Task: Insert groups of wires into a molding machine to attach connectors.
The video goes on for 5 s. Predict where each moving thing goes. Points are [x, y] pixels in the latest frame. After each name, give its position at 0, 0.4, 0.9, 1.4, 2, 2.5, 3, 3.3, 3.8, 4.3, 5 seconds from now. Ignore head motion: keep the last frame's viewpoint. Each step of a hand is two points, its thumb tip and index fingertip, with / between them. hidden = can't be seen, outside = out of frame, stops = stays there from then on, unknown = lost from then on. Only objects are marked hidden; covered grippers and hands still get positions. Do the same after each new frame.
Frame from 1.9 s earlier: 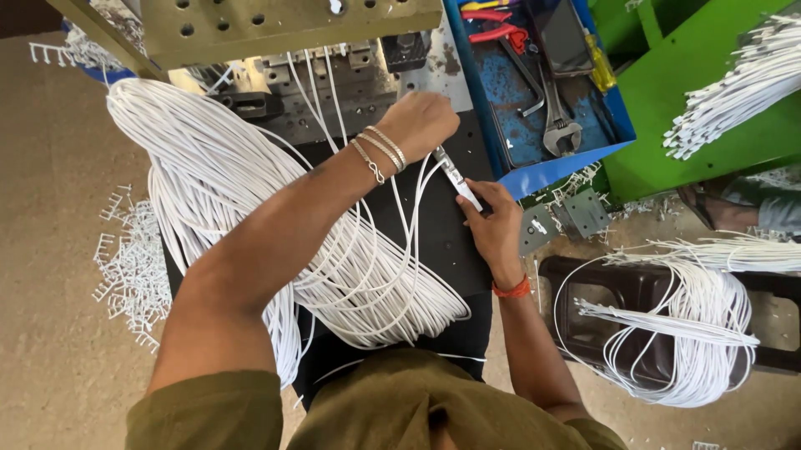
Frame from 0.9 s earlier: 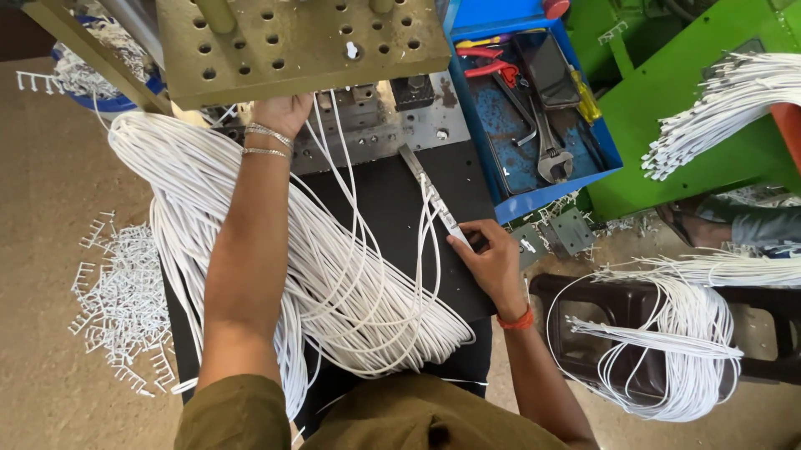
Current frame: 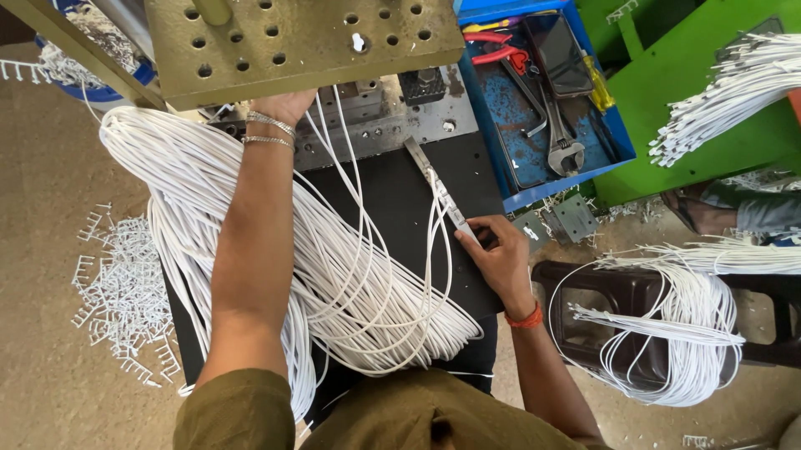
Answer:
flat metal jig bar: [442, 194] [446, 201] [440, 208] [424, 205] stops
left hand: [271, 33]/[291, 20] [293, 47]/[303, 40] [108, 217]/[72, 187] [347, 365]/[342, 358] [347, 368]/[344, 361] [323, 341]/[340, 310] [320, 144]/[309, 134] [325, 139]/[331, 136] [327, 137]/[331, 137] [326, 137]/[328, 131] [328, 139]/[334, 135]
right hand: [458, 234]/[470, 222] [460, 236]/[472, 224] [462, 235]/[469, 224] [486, 293]/[483, 258] [496, 303]/[487, 250] [458, 228]/[471, 193] [445, 231]/[460, 194] [474, 218]/[483, 190] outside outside outside

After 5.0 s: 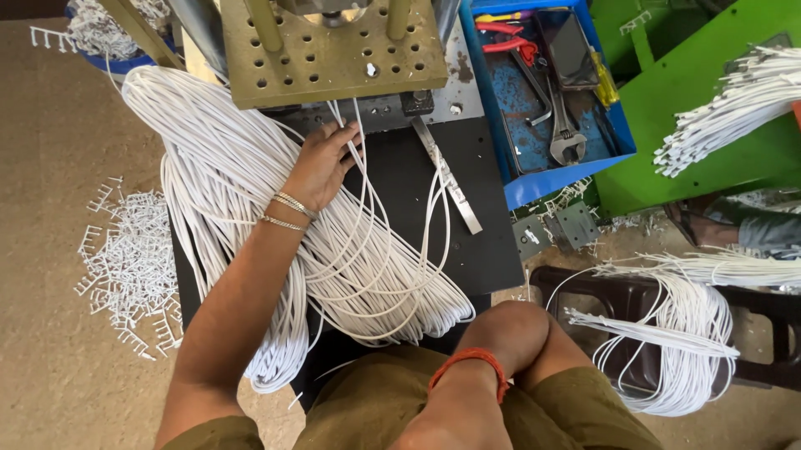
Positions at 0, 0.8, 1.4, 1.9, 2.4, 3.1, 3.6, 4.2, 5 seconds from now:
small group of white wires: [358, 156] [358, 165] [356, 165] [362, 176] [364, 177] [365, 177] [365, 176] [364, 176] [357, 175]
left hand: [352, 126]/[358, 123] [351, 129]/[363, 127] [348, 135]/[360, 131] [357, 142]/[370, 147] [367, 148]/[376, 153] [365, 150]/[374, 149] [365, 148]/[374, 148] [365, 149]/[374, 147] [344, 128]/[360, 136]
right hand: outside [460, 82]/[461, 70] [447, 68]/[442, 70] [440, 87]/[435, 94] [447, 80]/[438, 98] [456, 68]/[443, 78] [484, 75]/[467, 98] [475, 61]/[463, 97] [469, 58]/[438, 86]

